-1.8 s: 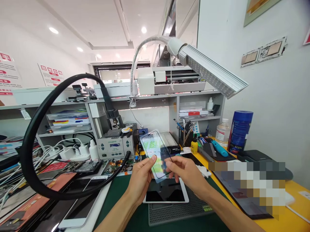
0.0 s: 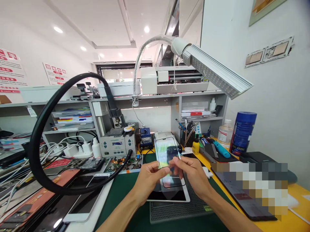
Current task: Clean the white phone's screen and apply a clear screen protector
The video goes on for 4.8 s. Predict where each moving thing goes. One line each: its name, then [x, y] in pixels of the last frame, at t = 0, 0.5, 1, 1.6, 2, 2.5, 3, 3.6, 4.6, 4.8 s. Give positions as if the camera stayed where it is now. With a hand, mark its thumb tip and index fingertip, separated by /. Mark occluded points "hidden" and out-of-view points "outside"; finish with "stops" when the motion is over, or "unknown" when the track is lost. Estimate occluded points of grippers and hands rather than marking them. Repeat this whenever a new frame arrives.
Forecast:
black-bordered glass screen protector: [170, 162] [168, 161] [168, 165] [167, 170] [174, 179] [177, 180] [174, 183] [175, 188] stops
left hand: [171, 168]/[172, 170] [166, 161]/[169, 169] [165, 162]/[166, 160] [164, 160]/[165, 166] [172, 169]/[175, 177] [168, 163]/[173, 175] [162, 159]/[164, 161] [162, 158]/[170, 164] [162, 158]/[167, 164] [158, 157]/[164, 160]

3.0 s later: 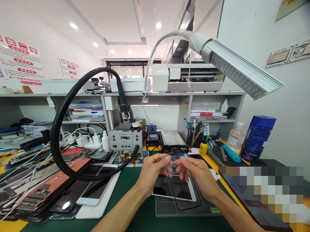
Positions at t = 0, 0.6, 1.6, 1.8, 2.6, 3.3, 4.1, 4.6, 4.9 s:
black-bordered glass screen protector: [182, 180] [183, 186] [182, 185] [182, 185] [182, 183] [180, 183] [167, 149] [194, 139] [190, 137]
left hand: [171, 156]/[172, 159] [172, 155]/[178, 162] [170, 156]/[175, 162] [166, 154]/[172, 158] [167, 151]/[175, 159] [168, 152]/[172, 162] [176, 161]/[172, 174] [166, 153]/[157, 171] [165, 155]/[157, 170]
right hand: [181, 157]/[174, 164] [176, 162]/[175, 160] [179, 159]/[179, 170] [179, 159]/[178, 170] [182, 156]/[178, 165] [182, 158]/[179, 169] [177, 162]/[176, 172] [198, 145]/[197, 150] [193, 144]/[195, 151]

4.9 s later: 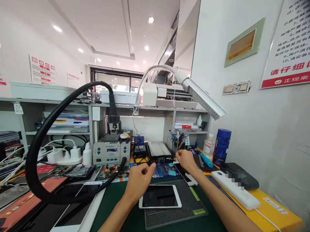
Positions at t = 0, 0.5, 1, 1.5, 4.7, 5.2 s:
left hand: [156, 163]/[148, 179] [158, 166]/[152, 181] [161, 168]/[153, 182] [161, 169]/[154, 183] unknown
right hand: [177, 153]/[179, 160] [173, 154]/[175, 152] [174, 152]/[176, 154] [174, 151]/[176, 156] [175, 153]/[177, 151] [180, 149]/[181, 151]

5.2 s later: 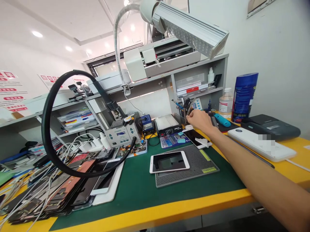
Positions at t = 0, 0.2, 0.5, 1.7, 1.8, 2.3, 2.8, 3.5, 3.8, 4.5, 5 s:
white cleaning wipe: [203, 142] [203, 142] [203, 142] [182, 154] [182, 153] [169, 157] [155, 161] [168, 161] [180, 156] [173, 162] [151, 167]
right hand: [187, 116]/[190, 119] [191, 122]/[196, 125] [203, 141]/[207, 139] [184, 152]/[184, 155] [183, 151]/[184, 155] [172, 155]/[170, 158] [155, 165]/[155, 168] [166, 160]/[168, 162] [179, 154]/[180, 155] [171, 160]/[173, 159] [150, 165]/[152, 166]

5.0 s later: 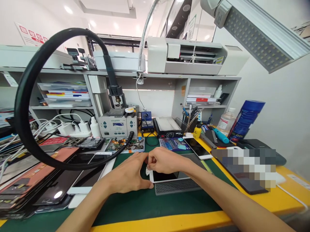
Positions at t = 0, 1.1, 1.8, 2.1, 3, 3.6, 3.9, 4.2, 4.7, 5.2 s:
white cleaning wipe: [148, 170] [188, 172] [176, 182] [156, 186] [157, 162] [194, 137] [196, 139] [198, 141] hidden hidden
clear screen protector: hidden hidden hidden hidden hidden hidden [170, 123] [170, 123] [170, 122] [174, 114]
left hand: [153, 184]/[152, 164] [151, 182]/[153, 154] [147, 182]/[152, 156] [139, 173]/[152, 154] [143, 168]/[149, 153] [144, 168]/[149, 153] [144, 167]/[149, 153] [144, 167]/[148, 152] [144, 167]/[148, 152] [148, 155]/[149, 149]
right hand: [152, 168]/[154, 171] [190, 171]/[192, 171] [178, 178]/[178, 181] [161, 183]/[161, 186] [165, 161]/[165, 161] [198, 136]/[198, 136] [179, 132]/[179, 127] [174, 132]/[170, 132] [181, 122]/[178, 120] [191, 117]/[187, 116]

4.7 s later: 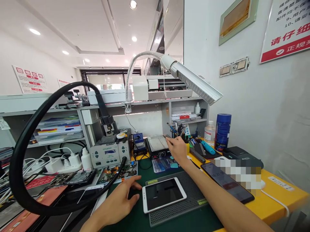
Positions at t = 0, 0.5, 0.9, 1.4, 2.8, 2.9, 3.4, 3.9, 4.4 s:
clear screen protector: [159, 142] [160, 135] [152, 145] [127, 176] [135, 182] [135, 182] [139, 169] [142, 166] [145, 164]
clear backing film: hidden hidden hidden hidden hidden hidden [127, 165] [129, 167] [122, 169]
left hand: [137, 195]/[141, 177] [139, 181]/[141, 173] [138, 174]/[140, 171] [122, 164]/[126, 160] [131, 164]/[140, 163] [131, 164]/[140, 163] [119, 163]/[133, 161] [115, 161]/[131, 166] [100, 162]/[114, 164]
right hand: [168, 141]/[166, 139] [175, 137]/[172, 135] [164, 145]/[162, 143] [148, 182]/[138, 177] [137, 206]/[137, 175] [137, 204]/[137, 174] [141, 185]/[144, 161] [144, 177]/[144, 160] [148, 173]/[148, 157]

